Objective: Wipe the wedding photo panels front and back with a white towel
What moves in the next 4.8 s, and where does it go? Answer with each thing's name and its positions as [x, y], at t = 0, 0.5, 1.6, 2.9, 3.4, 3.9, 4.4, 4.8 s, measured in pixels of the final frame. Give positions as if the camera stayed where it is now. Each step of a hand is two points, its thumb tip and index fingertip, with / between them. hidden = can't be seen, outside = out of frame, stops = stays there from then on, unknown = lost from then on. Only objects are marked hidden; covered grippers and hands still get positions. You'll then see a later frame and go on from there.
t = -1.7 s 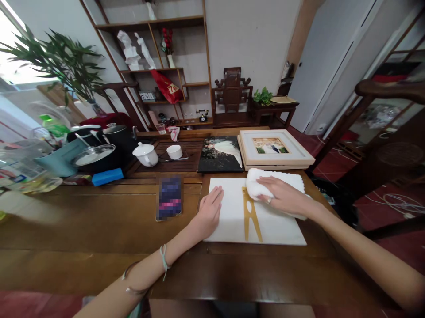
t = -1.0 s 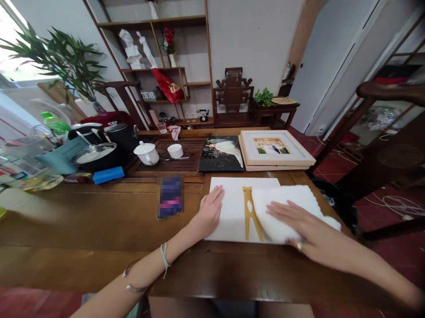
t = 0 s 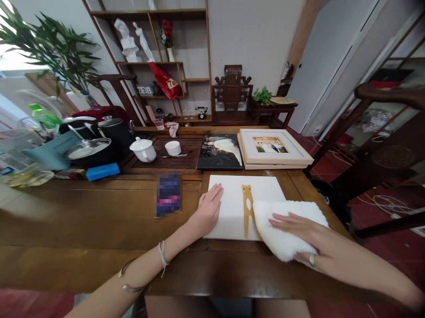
white towel: [290, 227] [255, 184] [253, 190] [234, 182] [250, 215] [249, 187] [254, 212] [254, 200]
right hand: [292, 251]/[271, 223] [240, 191]/[234, 185] [236, 207]/[231, 189] [223, 178]/[227, 186] [232, 245]/[224, 216] [237, 203]/[229, 188] [250, 237]/[230, 214] [244, 220]/[232, 200]

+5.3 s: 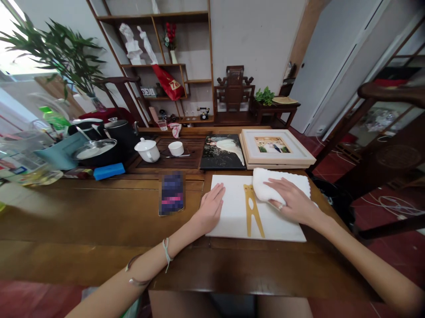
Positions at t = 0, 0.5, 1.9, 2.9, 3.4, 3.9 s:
white towel: [280, 187] [286, 204] [270, 201] [268, 187] [296, 230] [277, 187]
right hand: [271, 200]/[263, 184] [280, 229]/[264, 205] [261, 218]/[245, 200] [255, 181]/[253, 185] [293, 253]/[269, 227] [263, 189]/[254, 177]

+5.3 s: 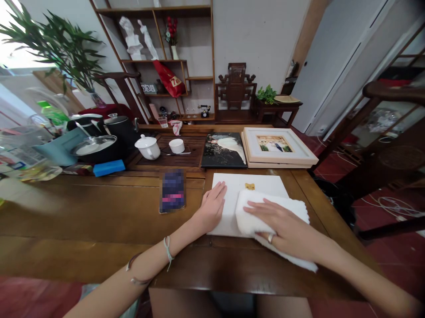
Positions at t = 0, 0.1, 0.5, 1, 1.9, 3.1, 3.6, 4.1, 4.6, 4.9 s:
white towel: [272, 219] [266, 203] [258, 195] [255, 192] [255, 191] [258, 203] [255, 215] [271, 187] [292, 229] [280, 185]
right hand: [262, 231]/[244, 213] [252, 212]/[242, 197] [245, 216]/[230, 195] [243, 210]/[228, 191] [236, 191]/[234, 187] [246, 223]/[233, 209] [240, 240]/[226, 221] [253, 191]/[248, 177] [301, 252]/[266, 227] [272, 195]/[258, 179]

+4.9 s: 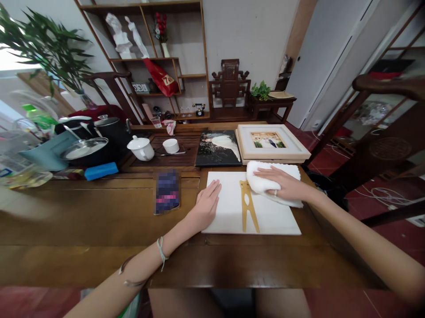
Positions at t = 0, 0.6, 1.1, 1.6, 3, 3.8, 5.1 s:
white towel: [273, 181] [287, 221] [273, 183] [283, 222] [284, 213] [264, 218] [247, 188]
right hand: [266, 191]/[252, 176] [289, 245]/[264, 222] [266, 195]/[251, 180] [285, 247]/[260, 223] [287, 240]/[255, 209] [268, 250]/[234, 217] [234, 186]/[230, 188]

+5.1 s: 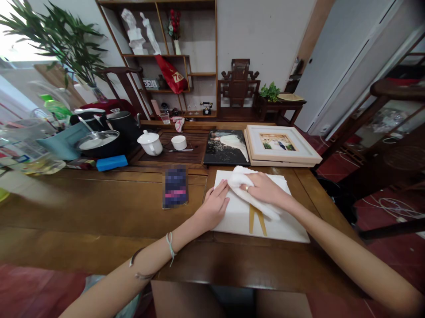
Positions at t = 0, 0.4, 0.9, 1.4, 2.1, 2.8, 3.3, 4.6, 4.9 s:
white towel: [256, 188] [237, 178] [256, 201] [260, 184] [260, 208] [301, 237] [275, 188] [258, 213] [266, 208]
right hand: [243, 185]/[239, 187] [228, 175]/[227, 179] [244, 222]/[230, 200] [252, 197]/[238, 181] [262, 232]/[237, 209] [327, 268]/[274, 235] [268, 186]/[260, 188] [242, 238]/[228, 213] [263, 231]/[239, 208]

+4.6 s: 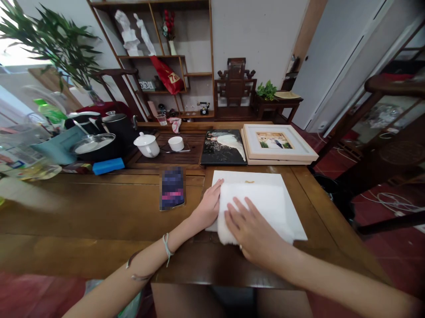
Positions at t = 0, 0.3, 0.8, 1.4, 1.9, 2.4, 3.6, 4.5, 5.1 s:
white towel: [254, 213] [262, 207] [254, 214] [276, 182] [302, 231] [282, 189] [268, 199] [294, 186] [315, 180]
white wedding photo panel with yellow stand: [254, 204] [254, 204] [254, 204] [254, 204] [254, 204] [254, 204] [253, 204] [255, 182] [263, 184]
left hand: [222, 196]/[229, 184] [221, 197]/[227, 184] [221, 196]/[227, 183] [221, 197]/[228, 184] [222, 197]/[228, 186] [219, 195]/[216, 181] [211, 180]/[214, 175] [218, 181]/[222, 168] [231, 198]/[230, 184]
right hand: [239, 238]/[224, 213] [260, 231]/[236, 208] [239, 238]/[226, 212] [275, 195]/[257, 178] [333, 254]/[289, 237] [281, 209]/[259, 187] [267, 237]/[253, 206] [293, 213]/[307, 192] [302, 182]/[291, 185]

